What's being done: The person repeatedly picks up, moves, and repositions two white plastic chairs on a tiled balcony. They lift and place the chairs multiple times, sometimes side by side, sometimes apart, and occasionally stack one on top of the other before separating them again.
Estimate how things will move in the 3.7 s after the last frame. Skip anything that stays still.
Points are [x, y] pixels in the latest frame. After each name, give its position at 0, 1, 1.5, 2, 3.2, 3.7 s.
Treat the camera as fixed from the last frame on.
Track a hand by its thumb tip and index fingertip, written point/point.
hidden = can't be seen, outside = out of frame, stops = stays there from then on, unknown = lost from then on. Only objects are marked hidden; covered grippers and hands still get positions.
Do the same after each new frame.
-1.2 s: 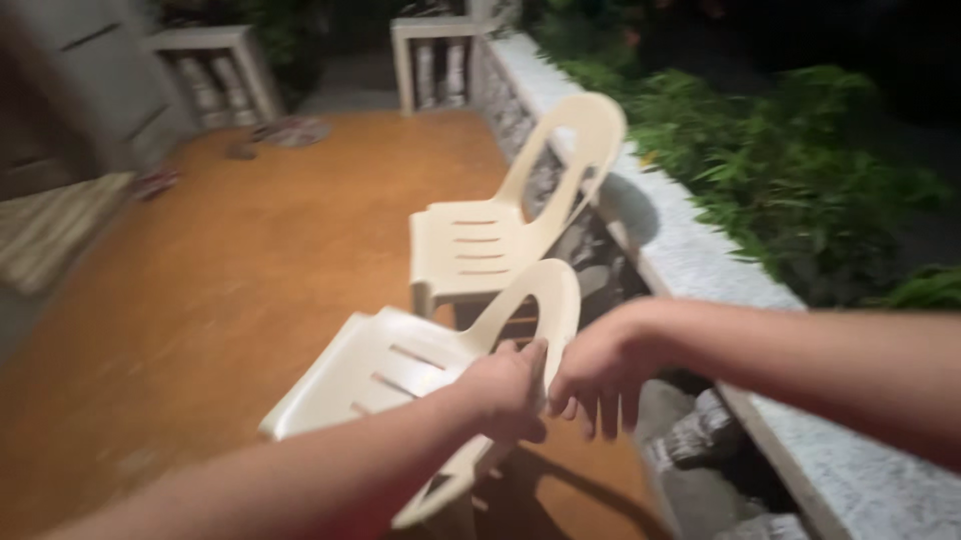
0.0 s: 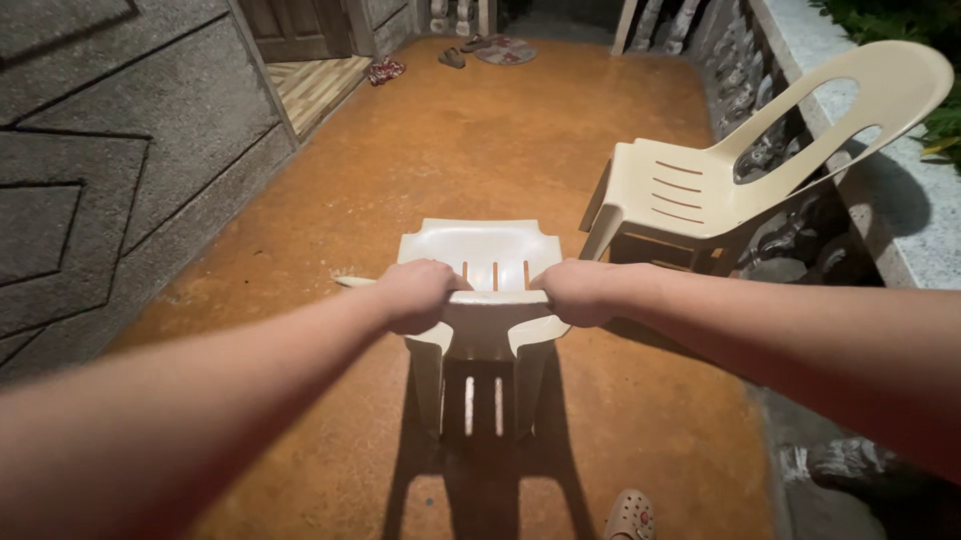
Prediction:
white plastic chair: [480, 293] [464, 278] [445, 288] [431, 270] [378, 268] [405, 281]
left hand: [429, 306]/[466, 304] [373, 277]/[404, 284] [333, 291]/[378, 300] [347, 293]/[379, 301] [328, 291]/[346, 294] [306, 283]/[334, 293]
right hand: [559, 306]/[541, 311] [523, 297]/[495, 296] [490, 322]/[463, 314] [428, 308]/[416, 300] [387, 287]/[384, 283] [590, 300]/[566, 256]

